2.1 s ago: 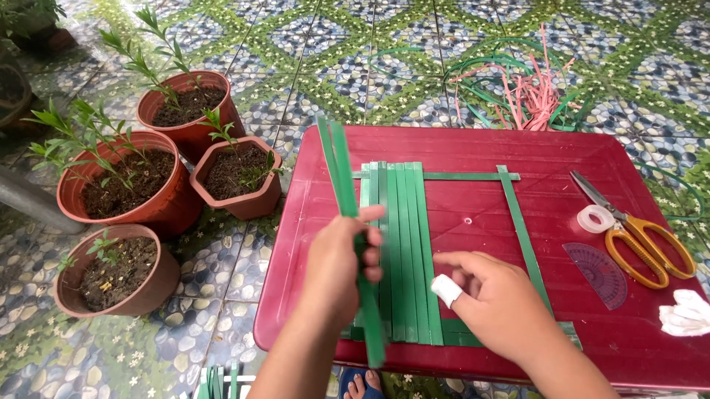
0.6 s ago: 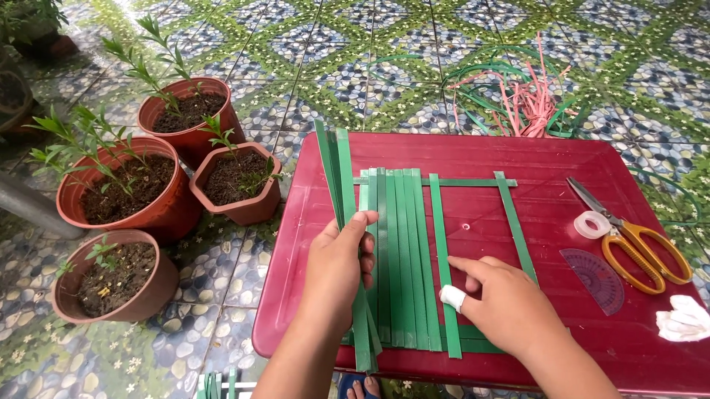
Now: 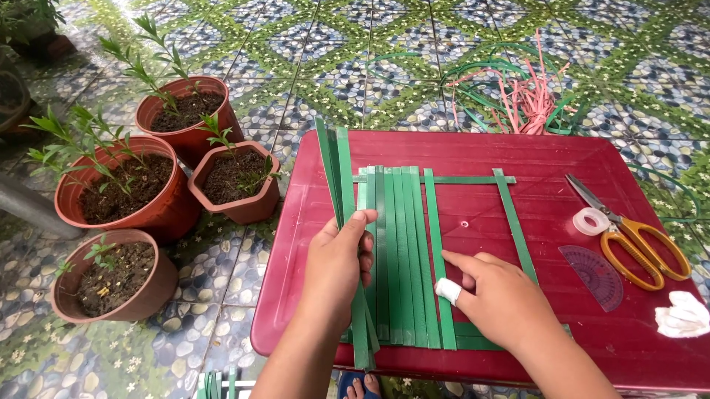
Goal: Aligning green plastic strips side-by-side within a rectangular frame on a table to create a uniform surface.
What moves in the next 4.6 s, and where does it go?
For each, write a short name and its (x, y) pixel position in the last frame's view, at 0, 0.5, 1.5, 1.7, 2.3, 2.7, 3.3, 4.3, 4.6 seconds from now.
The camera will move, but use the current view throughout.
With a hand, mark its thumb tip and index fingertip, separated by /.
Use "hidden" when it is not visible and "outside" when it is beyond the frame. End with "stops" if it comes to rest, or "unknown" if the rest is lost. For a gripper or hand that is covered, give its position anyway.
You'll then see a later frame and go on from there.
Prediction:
light green plastic strip: hidden hidden hidden hidden (398, 251) (459, 247) (445, 256) stops
bunch of green plastic strips: (349, 241) (350, 239) (350, 239) (350, 240) (381, 249) (407, 254) (330, 229) stops
left hand: (361, 217)/(376, 215) (359, 214)/(374, 215) (360, 215)/(375, 216) (360, 215)/(375, 216) (405, 228)/(414, 227) (429, 240)/(445, 244) (348, 203)/(367, 209) stops
right hand: (454, 286)/(444, 250) (454, 284)/(441, 249) (456, 285)/(440, 247) (453, 284)/(440, 248) (452, 298)/(428, 279) (465, 276)/(448, 281) (477, 271)/(467, 254) (467, 284)/(451, 256) (469, 283)/(450, 256)

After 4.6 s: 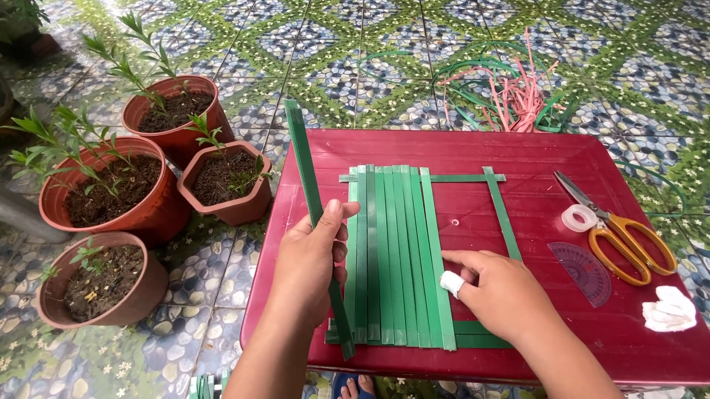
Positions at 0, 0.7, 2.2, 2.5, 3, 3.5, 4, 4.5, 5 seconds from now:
green plastic strip: hidden hidden (330, 227) (330, 226) (330, 228) (331, 226) (379, 257) (469, 245) (462, 254)
left hand: (336, 201)/(357, 208) (345, 214)/(358, 208) (334, 204)/(366, 208) (333, 204)/(365, 209) (333, 204)/(366, 211) (334, 204)/(367, 212) (373, 218)/(414, 226) (386, 228)/(395, 226) (369, 224)/(382, 221)
right hand: (461, 281)/(441, 254) (453, 272)/(447, 246) (472, 275)/(460, 248) (473, 283)/(455, 255) (467, 282)/(451, 255) (468, 282)/(450, 255) (458, 297)/(422, 268) (493, 280)/(476, 253) (485, 280)/(471, 257)

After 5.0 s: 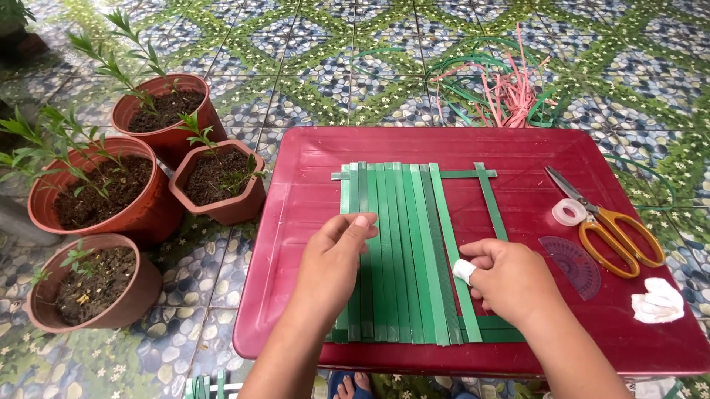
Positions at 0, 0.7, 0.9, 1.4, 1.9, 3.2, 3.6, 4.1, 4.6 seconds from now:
green plastic strip: (454, 250) (447, 252) (446, 253) (469, 233) stops
left hand: (360, 222)/(373, 219) (360, 225)/(368, 221) (365, 232)/(365, 226) (417, 263)/(381, 212) (412, 266)/(394, 219) (420, 266)/(399, 224) stops
right hand: (477, 276)/(463, 253) (469, 278)/(454, 256) (468, 279)/(453, 258) (464, 259)/(460, 245) (438, 311)/(426, 242) (431, 314)/(428, 250) stops

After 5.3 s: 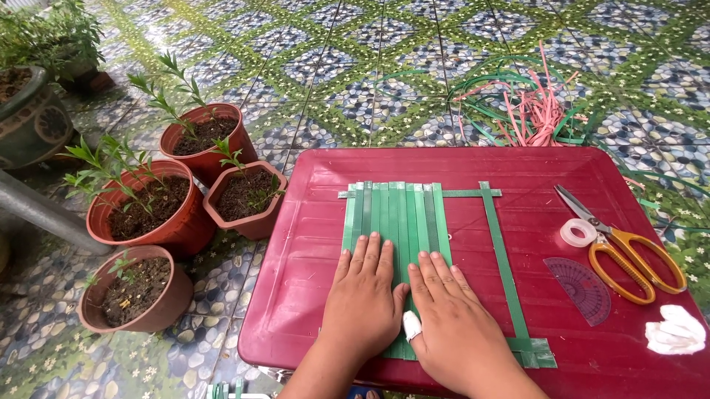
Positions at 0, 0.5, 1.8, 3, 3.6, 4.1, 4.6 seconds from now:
purple protractor: (581, 289) (581, 289) (581, 289) (581, 289) (572, 276) (569, 292) (566, 294)
right hand: (417, 329)/(410, 267) (416, 328)/(411, 268) (424, 327)/(414, 261) (505, 266)/(491, 237) (566, 291)/(574, 262) (565, 303)/(570, 271) (565, 310)/(574, 281)

